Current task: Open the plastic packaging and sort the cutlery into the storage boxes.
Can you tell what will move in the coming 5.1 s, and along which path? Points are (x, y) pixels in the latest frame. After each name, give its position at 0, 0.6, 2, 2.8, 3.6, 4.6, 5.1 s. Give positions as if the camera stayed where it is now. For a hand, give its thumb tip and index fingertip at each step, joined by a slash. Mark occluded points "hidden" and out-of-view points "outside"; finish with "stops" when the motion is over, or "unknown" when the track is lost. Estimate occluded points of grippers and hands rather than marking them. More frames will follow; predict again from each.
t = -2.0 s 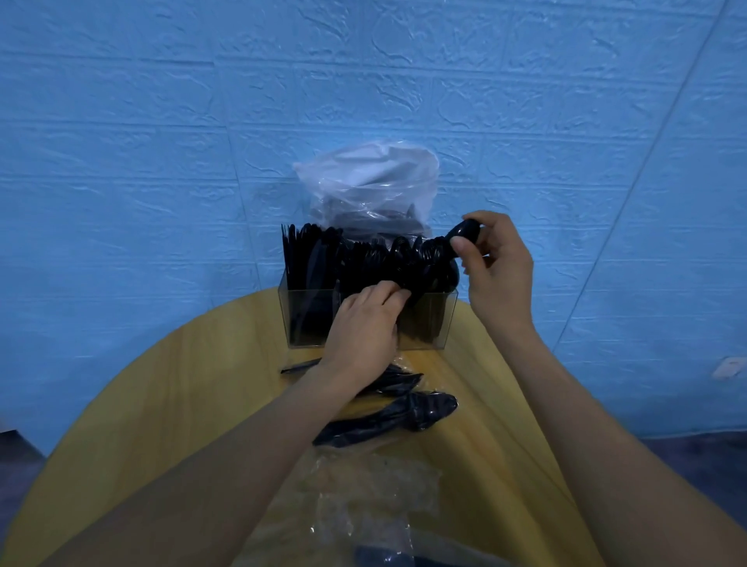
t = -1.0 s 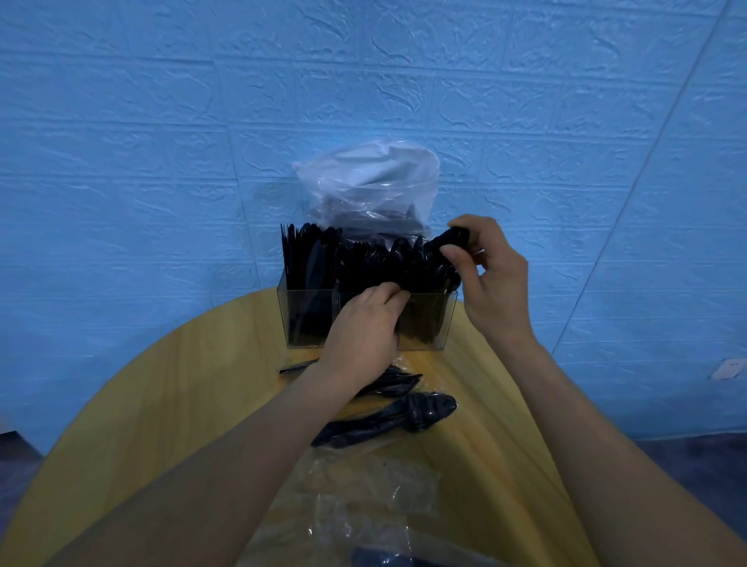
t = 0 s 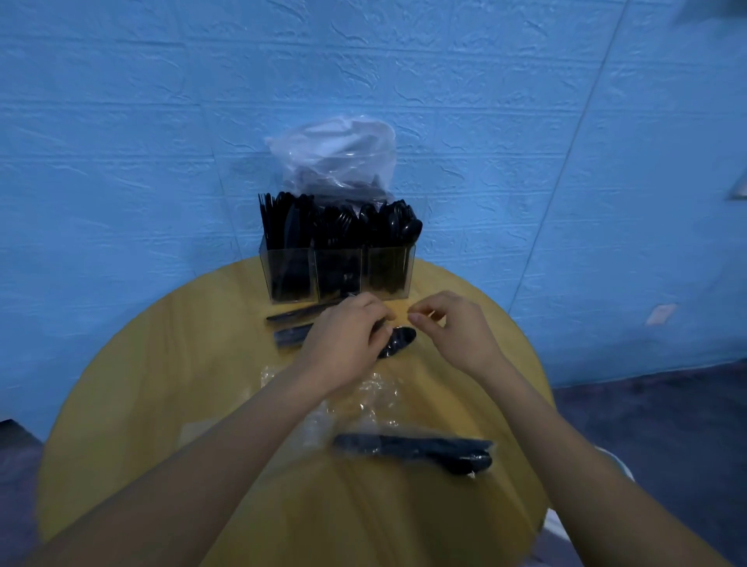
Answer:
clear plastic wrapper: (413, 449) (399, 414) (361, 340) (354, 312) (412, 295) (363, 373) (363, 373)
black plastic knife: (413, 445) (400, 423) (354, 349) (335, 335) (292, 327) (342, 282) (305, 244)
black plastic fork: (413, 449) (400, 424) (354, 349) (335, 336) (292, 327) (342, 282) (294, 249)
black plastic spoon: (418, 452) (400, 424) (354, 350) (335, 336) (291, 327) (342, 282) (290, 246)
left hand: (392, 323)/(397, 310) (351, 419)/(354, 403) (289, 355)/(295, 362) (275, 343)/(296, 359) (244, 353)/(247, 345) (327, 303)/(328, 313) (277, 268)/(293, 280)
right hand: (410, 313)/(407, 314) (414, 443)/(419, 429) (429, 317)/(424, 324) (418, 258)/(418, 274) (497, 292)/(489, 291) (365, 232)/(366, 259) (334, 222)/(324, 229)

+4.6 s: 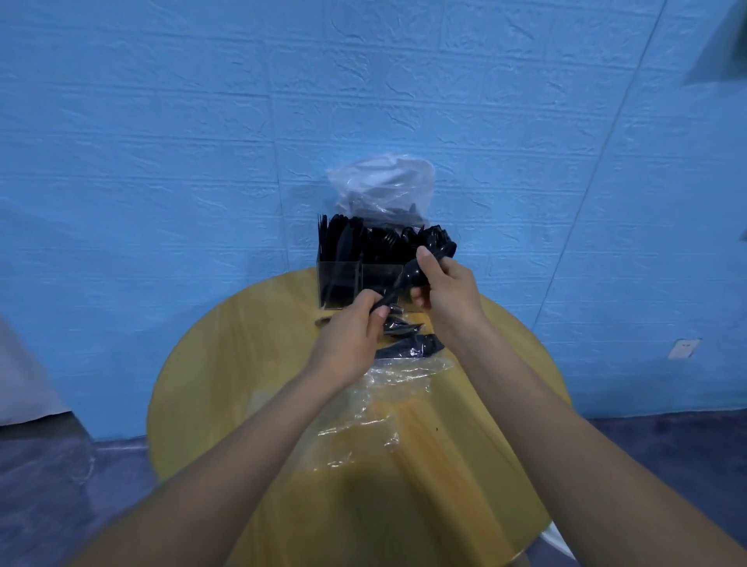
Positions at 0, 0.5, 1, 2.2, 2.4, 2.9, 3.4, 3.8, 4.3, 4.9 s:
black plastic knife: (398, 286) (365, 257) (380, 212) hidden hidden hidden hidden hidden hidden hidden
black plastic fork: (398, 286) (356, 260) (317, 244) (418, 212) (400, 222) hidden hidden hidden hidden hidden
black plastic spoon: (398, 286) (352, 256) (312, 241) (349, 241) (350, 241) (373, 247) (470, 224) (445, 236) (447, 250) (445, 256)
clear plastic wrapper: (406, 348) (406, 348) (406, 348) (406, 348) (406, 348) (406, 348) (406, 348) (406, 348) (406, 348) (386, 354)
black plastic knife: (406, 348) (406, 348) (406, 348) (406, 348) (406, 348) (406, 348) (406, 348) (406, 348) (406, 348) (386, 354)
black plastic fork: (406, 348) (406, 348) (406, 348) (406, 348) (406, 348) (406, 348) (406, 348) (406, 348) (406, 348) (386, 354)
black plastic spoon: (406, 348) (406, 348) (406, 348) (406, 348) (406, 348) (406, 348) (406, 348) (406, 348) (406, 348) (386, 354)
left hand: (386, 302)/(385, 310) (341, 275)/(352, 286) (307, 262)/(320, 267) (345, 264)/(360, 270) (347, 265)/(360, 270) (365, 271)/(378, 278) (411, 284)/(417, 257) (403, 286)/(417, 259) (405, 296)/(414, 266) (372, 338)/(375, 325)
right hand: (418, 248)/(417, 270) (387, 240)/(381, 245) (396, 204)/(403, 190) (438, 199)/(445, 191) (411, 215)/(414, 202) (390, 226)/(385, 226) (482, 211)/(490, 206) (443, 236)/(453, 225) (432, 270)/(431, 259) (391, 352)/(388, 340)

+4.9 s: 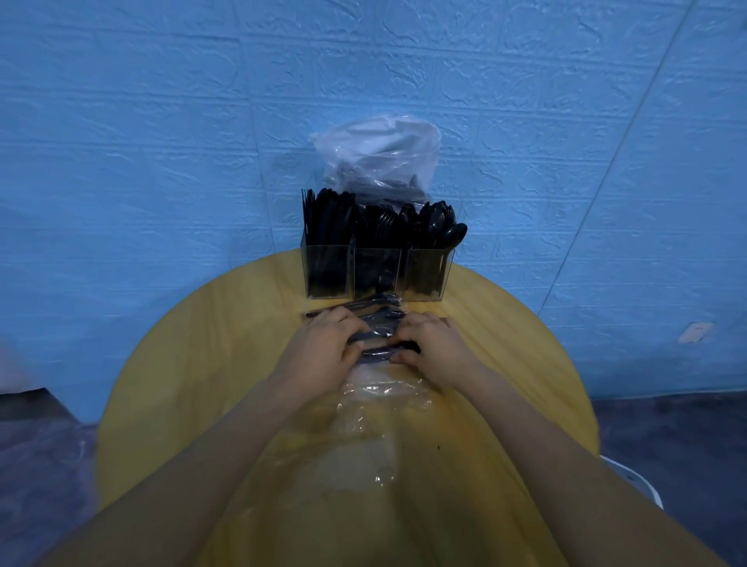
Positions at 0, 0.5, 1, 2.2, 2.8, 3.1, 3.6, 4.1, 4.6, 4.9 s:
clear plastic wrapper: (381, 353) (364, 314) (363, 307) (375, 297) (385, 301) (383, 298) (378, 305) (384, 309) (385, 303) (375, 295)
black plastic knife: (381, 353) (364, 314) (368, 307) (375, 297) (385, 300) (383, 297) (378, 304) (385, 307) (384, 304) (372, 296)
black plastic fork: (381, 353) (364, 314) (368, 307) (375, 297) (385, 300) (383, 297) (378, 304) (385, 307) (384, 304) (372, 296)
black plastic spoon: (381, 353) (364, 314) (368, 307) (375, 297) (385, 303) (383, 300) (378, 304) (385, 307) (384, 306) (372, 298)
left hand: (364, 337)/(369, 321) (345, 317)/(348, 306) (311, 304)/(316, 299) (323, 303)/(326, 306) (328, 304)/(336, 299) (322, 305)/(324, 303) (319, 303)/(324, 302) (324, 306)/(329, 305) (321, 304)/(326, 306) (309, 299)/(315, 304)
right hand: (387, 351)/(384, 335) (389, 305)/(388, 317) (390, 308)/(390, 312) (417, 286)/(430, 264) (441, 286)/(440, 291) (443, 285)/(440, 282) (433, 289)/(431, 294) (448, 288)/(447, 297) (452, 284)/(449, 295) (465, 282)/(453, 294)

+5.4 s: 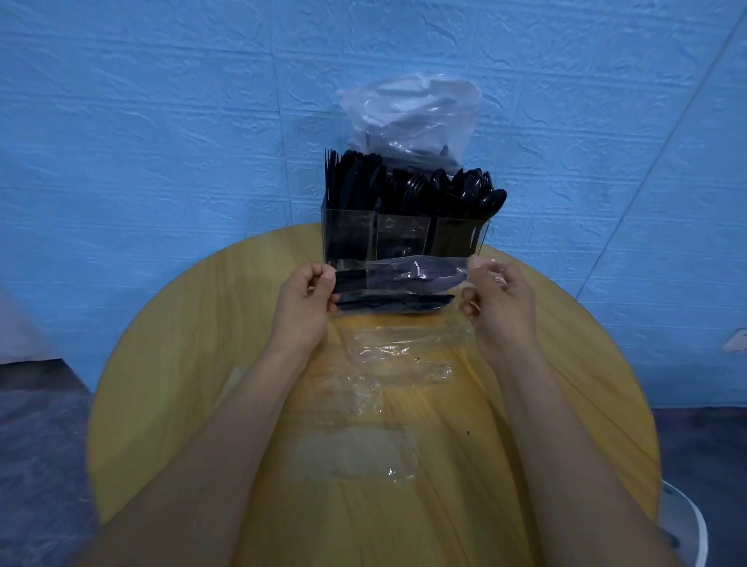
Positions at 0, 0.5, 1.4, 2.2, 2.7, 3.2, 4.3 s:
clear plastic wrapper: (406, 275) (437, 274) (422, 338) stops
black plastic knife: (397, 277) (403, 281) (429, 240) (374, 185) (392, 132) (354, 162) hidden
black plastic fork: (397, 277) (403, 281) (429, 240) (361, 195) (284, 178) (308, 169) (464, 157)
black plastic spoon: (397, 277) (403, 281) (429, 240) (361, 195) (286, 178) (310, 172) (357, 181)
left hand: (328, 270)/(336, 274) (361, 271)/(371, 290) (379, 234)/(394, 255) (354, 217)/(351, 230) (288, 202)/(291, 224) (310, 198)/(315, 217) (358, 209)/(363, 233)
right hand: (473, 259)/(477, 268) (499, 255)/(498, 258) (472, 206)/(449, 243) (400, 152)/(390, 171) (434, 98)/(427, 107) (360, 161)/(356, 153) (459, 138)/(481, 119)

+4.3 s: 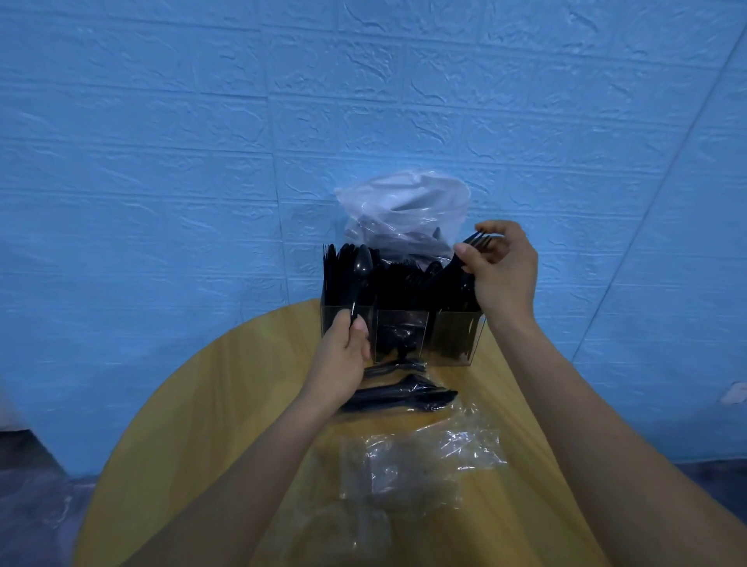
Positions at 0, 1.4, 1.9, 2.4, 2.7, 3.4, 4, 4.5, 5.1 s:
black plastic spoon: (357, 286) (485, 281) (495, 276) (497, 267) (477, 289) hidden hidden hidden hidden
clear plastic wrapper: (399, 397) (399, 397) (399, 397) (399, 397) (399, 397) (395, 394) (387, 403) (390, 365) (395, 377)
black plastic cutlery set: (399, 397) (399, 397) (399, 397) (399, 397) (399, 397) (395, 394) (387, 403) (396, 370) (401, 378)
left hand: (359, 314)/(364, 337) (430, 322)/(436, 313) (448, 336)/(457, 300) (445, 333)/(455, 299) (441, 339)/(455, 302) (373, 394)/(380, 374) (362, 424)/(364, 393) (357, 365)/(359, 356) (358, 374)/(360, 367)
right hand: (454, 243)/(475, 228) (498, 257)/(499, 252) (496, 266)/(500, 256) (496, 258)/(502, 245) (471, 293)/(475, 284) (412, 402)/(414, 374) (414, 411)/(407, 388) (435, 363)/(435, 367) (430, 376)/(437, 388)

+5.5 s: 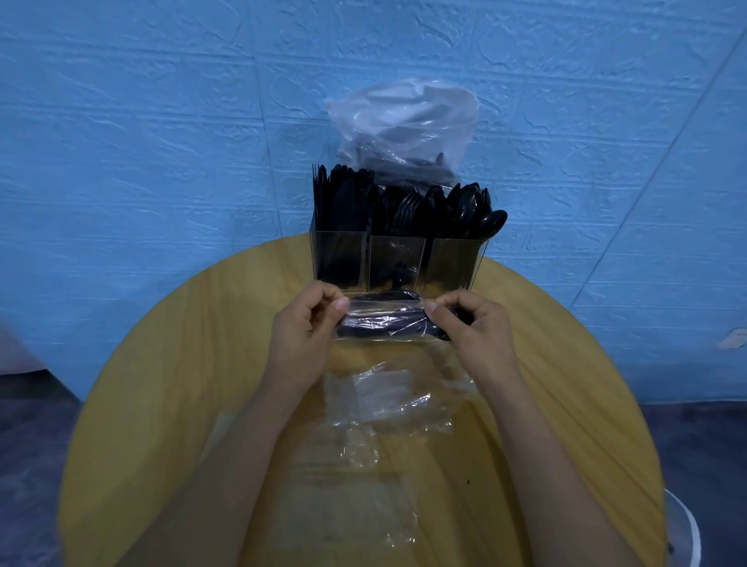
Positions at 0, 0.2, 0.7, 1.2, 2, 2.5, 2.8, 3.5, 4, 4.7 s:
clear plastic wrapper: (385, 314) (378, 314) (383, 306) (395, 302) (397, 301) (400, 300) (403, 303) (403, 306) (463, 286) (439, 386)
black plastic cutlery set: (392, 314) (387, 314) (393, 309) (401, 304) (390, 302) (389, 302) (393, 304) (392, 307) (336, 236) (446, 270)
left hand: (342, 296)/(348, 308) (327, 291)/(339, 306) (331, 297)/(324, 279) (348, 299)/(342, 285) (336, 297)/(336, 297) (340, 299)/(340, 296) (345, 298)/(352, 298) (345, 306)/(351, 303) (285, 243)/(286, 238) (391, 302)/(395, 293)
right hand: (424, 302)/(429, 315) (419, 303)/(423, 315) (426, 295)/(428, 305) (437, 292)/(436, 302) (455, 287)/(458, 293) (452, 288)/(460, 286) (462, 287)/(466, 294) (472, 295)/(472, 299) (536, 307)/(534, 299) (469, 231)/(483, 252)

